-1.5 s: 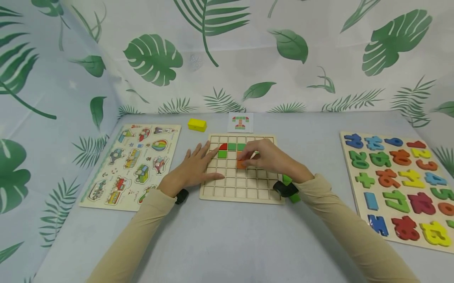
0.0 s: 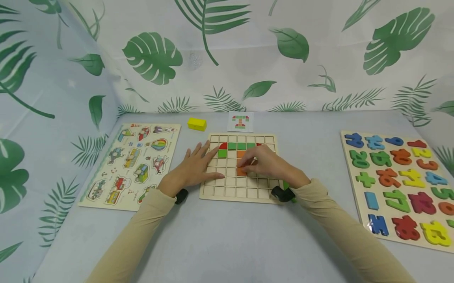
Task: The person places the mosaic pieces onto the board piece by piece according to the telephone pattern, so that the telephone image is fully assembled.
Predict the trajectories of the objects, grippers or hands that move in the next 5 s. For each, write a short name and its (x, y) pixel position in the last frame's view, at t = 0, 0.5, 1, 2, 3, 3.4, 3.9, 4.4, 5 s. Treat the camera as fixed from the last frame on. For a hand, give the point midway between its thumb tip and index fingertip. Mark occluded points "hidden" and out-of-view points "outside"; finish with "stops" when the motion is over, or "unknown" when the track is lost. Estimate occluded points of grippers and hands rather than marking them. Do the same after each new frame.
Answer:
right hand: (248, 170) (248, 171) (246, 171) (260, 167) (289, 168) stops

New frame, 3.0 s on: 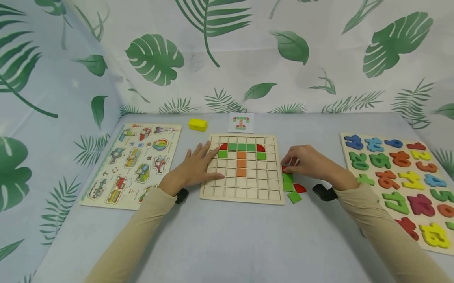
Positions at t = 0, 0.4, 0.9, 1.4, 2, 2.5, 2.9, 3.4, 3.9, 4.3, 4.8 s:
red quarter-circle tile: (285, 169) (286, 169) (286, 168) (286, 167) (285, 166) (279, 161) (263, 163) (253, 168) (252, 172) stops
right hand: (289, 169) (289, 170) (291, 170) (291, 170) (291, 170) (285, 166) (269, 165) (259, 168) (257, 171) stops

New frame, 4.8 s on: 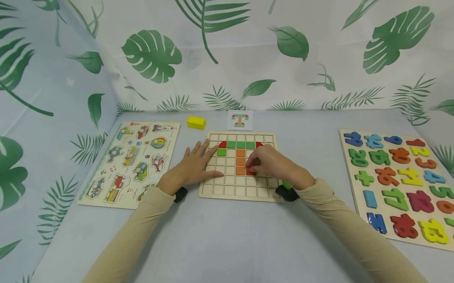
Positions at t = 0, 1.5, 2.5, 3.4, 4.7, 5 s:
red quarter-circle tile: hidden (299, 187) (298, 184) (269, 166) (230, 171) (231, 172)
right hand: (255, 170) (301, 182) (304, 187) (276, 167) (237, 170) (236, 170)

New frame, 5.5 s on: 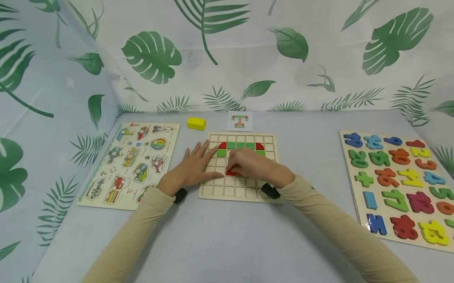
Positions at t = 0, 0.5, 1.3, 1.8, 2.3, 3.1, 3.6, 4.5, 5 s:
green square tile: (286, 177) (286, 177) (286, 177) (287, 176) (286, 173) (286, 170) (267, 160) (230, 180) (230, 181)
right hand: (235, 172) (235, 173) (271, 173) (294, 178) (292, 175) (293, 172) (274, 161) (236, 177) (235, 179)

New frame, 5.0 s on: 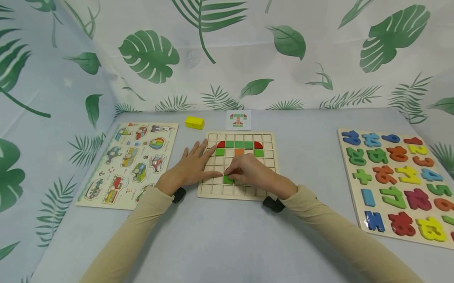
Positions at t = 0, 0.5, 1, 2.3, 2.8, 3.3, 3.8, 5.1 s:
green square tile: hidden hidden hidden (285, 184) (287, 183) (289, 183) (283, 175) (238, 180)
right hand: (234, 177) (234, 178) (235, 179) (289, 185) (291, 185) (294, 185) (290, 176) (244, 178)

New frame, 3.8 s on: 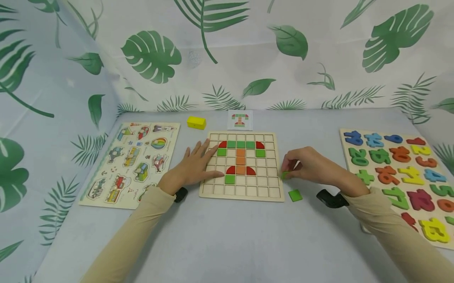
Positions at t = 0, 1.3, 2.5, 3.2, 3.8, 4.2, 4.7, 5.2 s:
green square tile: (284, 175) (240, 180) stops
right hand: (292, 177) (246, 178) (247, 180) (263, 175) (299, 190) (297, 198) stops

